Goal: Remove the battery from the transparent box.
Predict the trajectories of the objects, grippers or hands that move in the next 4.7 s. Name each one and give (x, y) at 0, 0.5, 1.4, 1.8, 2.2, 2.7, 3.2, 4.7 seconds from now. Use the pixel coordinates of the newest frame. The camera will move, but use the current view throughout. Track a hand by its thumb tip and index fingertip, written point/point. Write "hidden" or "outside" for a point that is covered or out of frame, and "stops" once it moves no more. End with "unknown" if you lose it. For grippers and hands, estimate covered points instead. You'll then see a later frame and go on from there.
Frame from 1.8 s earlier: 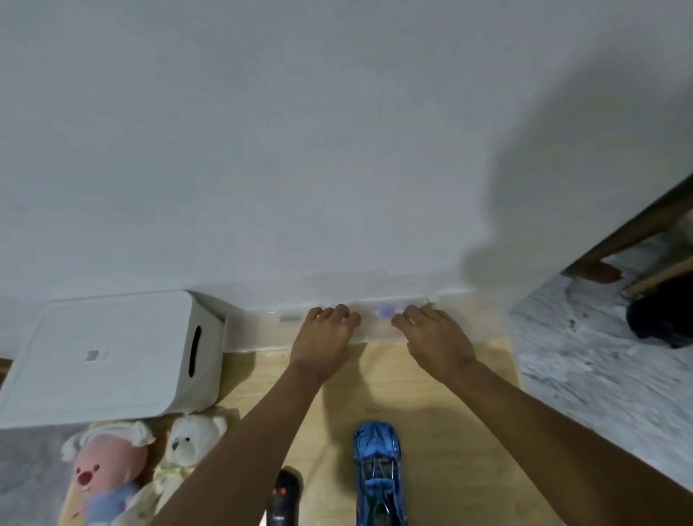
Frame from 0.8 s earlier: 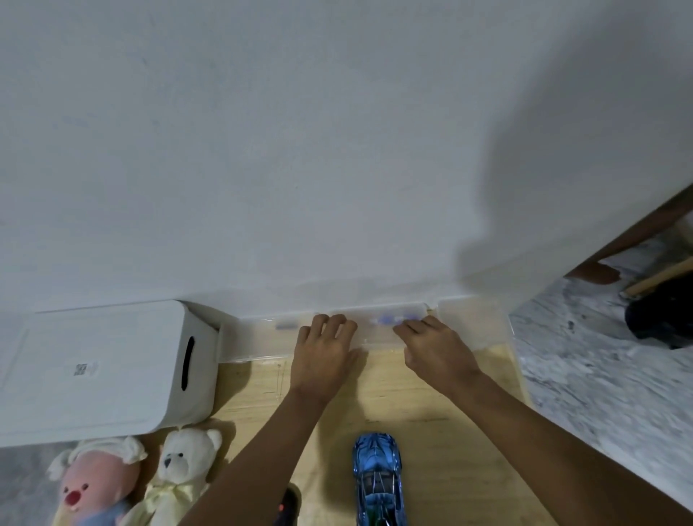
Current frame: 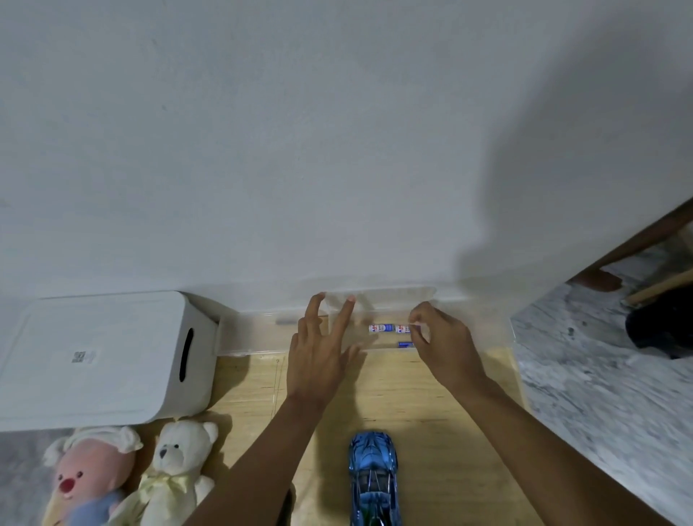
pair of blue batteries: (405, 336) (400, 341) (384, 374) hidden hidden hidden hidden (391, 360)
blue battery: (381, 328) (381, 328) (381, 328) (381, 328) (382, 330) (393, 369) (387, 367) (392, 373)
left hand: (363, 343)/(346, 297) (362, 345)/(344, 296) (365, 345)/(345, 297) (362, 344)/(344, 295) (361, 346)/(345, 295) (360, 347)/(344, 297) (362, 344)/(344, 298) (347, 380)/(343, 365)
right hand: (414, 329)/(412, 321) (410, 327)/(399, 322) (414, 401)/(396, 385) (403, 342)/(383, 323) (377, 329)/(378, 315) (383, 371)/(383, 361) (399, 388)/(387, 366) (423, 362)/(414, 345)

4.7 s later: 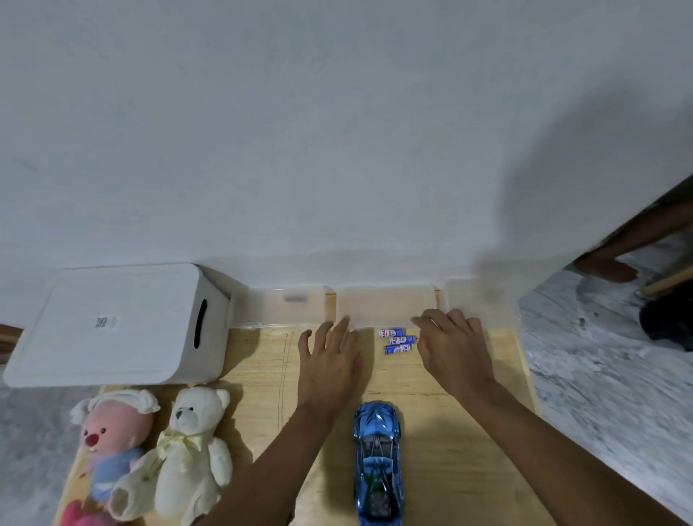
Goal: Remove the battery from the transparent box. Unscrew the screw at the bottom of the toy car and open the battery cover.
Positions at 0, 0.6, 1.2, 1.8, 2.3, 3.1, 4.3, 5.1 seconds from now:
blue toy car: (378, 463) (378, 463) (378, 463) (378, 463) (378, 463) (378, 463) (377, 462) (370, 428)
small black screwdriver: (295, 298) (295, 298) (295, 298) (295, 298) (295, 298) (298, 314) (422, 453) (429, 431)
narrow transparent lidded box: (278, 307) (273, 311) (278, 306) (274, 305) (277, 301) (279, 304) (273, 327) (273, 327)
left hand: (354, 354)/(350, 340) (246, 334)/(254, 308) (246, 363)/(255, 335) (269, 325)/(254, 287) (268, 328)/(247, 275) (269, 331)/(250, 279) (368, 479)/(369, 426) (363, 423)/(362, 389)
right hand: (428, 338)/(420, 321) (321, 336)/(302, 315) (328, 344)/(310, 323) (300, 305)/(301, 290) (298, 315)/(291, 307) (293, 312)/(295, 309) (391, 474)/(395, 439) (386, 445)/(388, 417)

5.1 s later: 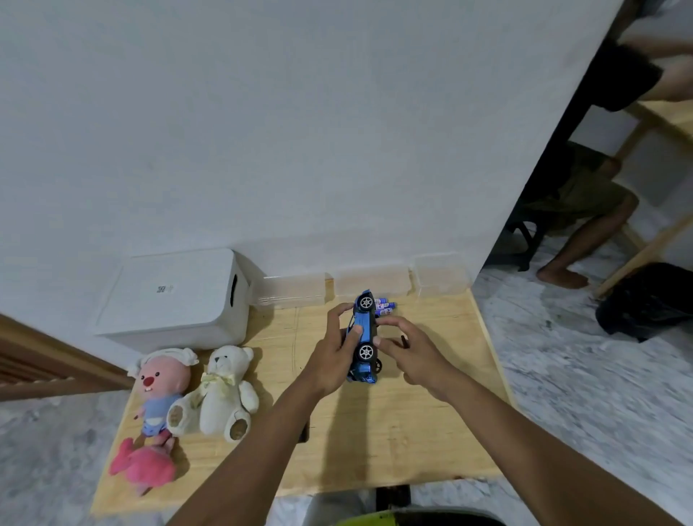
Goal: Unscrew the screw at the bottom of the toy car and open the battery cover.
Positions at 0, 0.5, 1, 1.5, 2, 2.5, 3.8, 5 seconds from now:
blue toy car: (364, 337) (371, 336) (366, 341) (364, 351) (368, 356) (368, 353) (367, 347) (357, 333)
black battery cover: hidden (371, 333) (365, 337) (364, 344) (368, 348) (368, 345) (367, 341) (360, 330)
small black screwdriver: (405, 341) (394, 326) (383, 311) (382, 306) (381, 314) (384, 311) (376, 309) (364, 299)
left hand: (358, 324)/(356, 304) (362, 337)/(358, 309) (374, 356)/(357, 321) (373, 363)/(353, 328) (376, 367)/(358, 331) (377, 365)/(359, 328) (377, 360)/(356, 327) (369, 347)/(347, 316)
right hand: (375, 339)/(375, 324) (377, 338)/(376, 314) (399, 302)/(390, 315) (380, 304)/(374, 305) (380, 310)/(374, 310) (382, 308)/(377, 307) (372, 306)/(370, 301) (361, 293)/(359, 288)

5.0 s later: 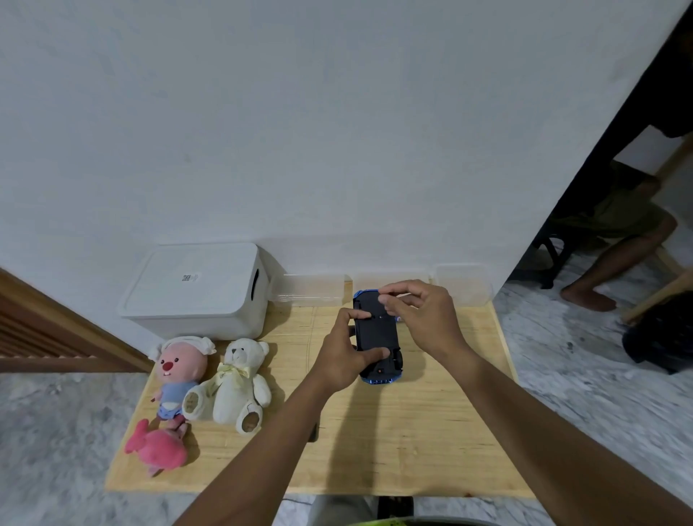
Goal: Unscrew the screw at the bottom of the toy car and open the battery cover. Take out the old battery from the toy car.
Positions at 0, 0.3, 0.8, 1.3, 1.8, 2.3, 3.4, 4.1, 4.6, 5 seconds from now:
blue toy car: (378, 336) (378, 335) (372, 330) (364, 331) (356, 340) (360, 340) (374, 337) (369, 342) (373, 350) (375, 341)
black battery cover: (378, 334) (378, 332) (370, 325) (363, 325) (355, 333) (361, 330) (378, 323) (427, 345) (435, 364) (427, 363)
small black screwdriver: (387, 303) (386, 300) (383, 292) (399, 282) (401, 375) (401, 383) stops
left hand: (386, 352)/(366, 319) (387, 351)/(367, 319) (380, 346)/(360, 314) (372, 345)/(354, 315) (360, 355)/(345, 322) (362, 356)/(353, 324) (371, 362)/(368, 311) (368, 365)/(360, 312) (373, 375)/(359, 317) (376, 375)/(361, 311)
right hand: (383, 297)/(381, 292) (382, 296)/(381, 293) (380, 293)/(379, 285) (402, 273)/(409, 265) (399, 371)/(392, 363) (388, 329)/(383, 310) (382, 347)/(378, 315) (431, 370)/(431, 341) (437, 377)/(443, 352) (374, 332)/(386, 335)

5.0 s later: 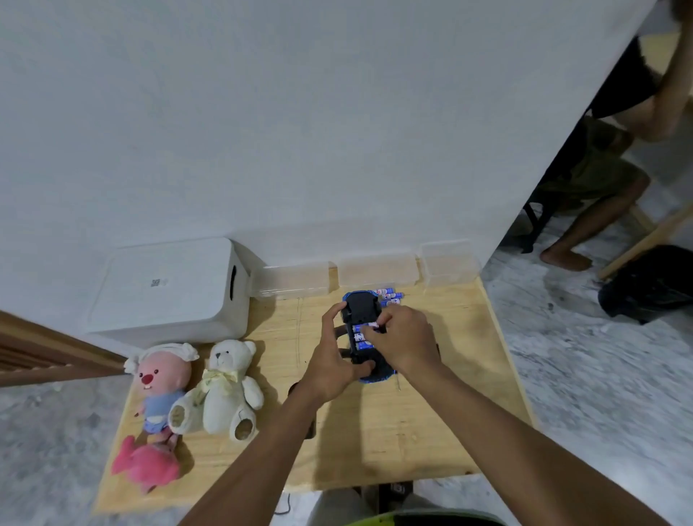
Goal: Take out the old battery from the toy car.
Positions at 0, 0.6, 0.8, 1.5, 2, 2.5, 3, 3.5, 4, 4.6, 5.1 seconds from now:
blue toy car: (367, 334) (337, 337) (332, 334) (336, 331) (336, 330) (334, 333) (338, 331) (334, 329) (332, 332) (338, 332) (341, 340)
bunch of three blue batteries: (364, 336) (335, 339) (332, 333) (335, 335) (341, 329) (330, 339) (368, 321) (357, 329) (361, 328) (362, 325) (391, 322)
left hand: (370, 369)/(349, 304) (343, 373)/(319, 307) (339, 369)/(313, 304) (340, 370)/(318, 299) (345, 370)/(322, 299) (337, 369)/(316, 300) (342, 368)/(318, 298) (345, 370)/(319, 298) (341, 369)/(312, 300) (343, 371)/(318, 300) (339, 370)/(325, 306)
right hand: (364, 325)/(377, 326) (335, 328)/(347, 329) (336, 319)/(345, 320) (332, 328)/(354, 331) (327, 330)/(351, 322) (324, 326)/(326, 324) (356, 313)/(370, 340) (332, 334)/(359, 335) (332, 331)/(355, 330) (333, 335)/(343, 330) (380, 321)/(369, 318)

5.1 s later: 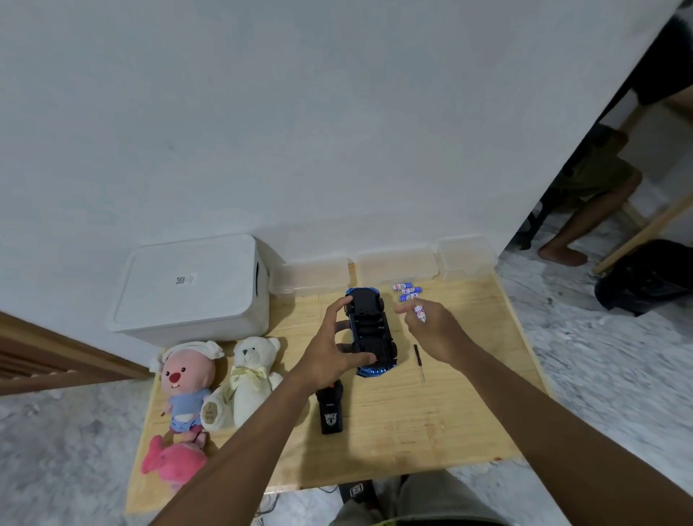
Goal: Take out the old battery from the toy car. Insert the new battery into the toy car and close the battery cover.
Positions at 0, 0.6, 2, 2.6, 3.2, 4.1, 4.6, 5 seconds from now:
blue toy car: (370, 332) (383, 348) (380, 320) stops
bunch of three blue batteries: (420, 313) (417, 348) (498, 267) (506, 263) (504, 265) (497, 248) (477, 254) (463, 258)
small transparent lidded box: (466, 256) (466, 256) (474, 251) (480, 249) (482, 246) (479, 240) stops
left hand: (372, 361)/(355, 299) (376, 361)/(363, 322) (463, 272)/(452, 244) (462, 268)/(453, 244) (465, 256)/(456, 242) (467, 267)/(458, 223) (471, 262)/(457, 221) (473, 259)/(458, 221)
right hand: (409, 312)/(397, 310) (404, 352)/(395, 334) (478, 269)/(489, 233) (482, 265)/(494, 231) (480, 266)/(499, 232) (475, 249)/(494, 253) (453, 265)/(456, 261) (461, 259)/(454, 254)

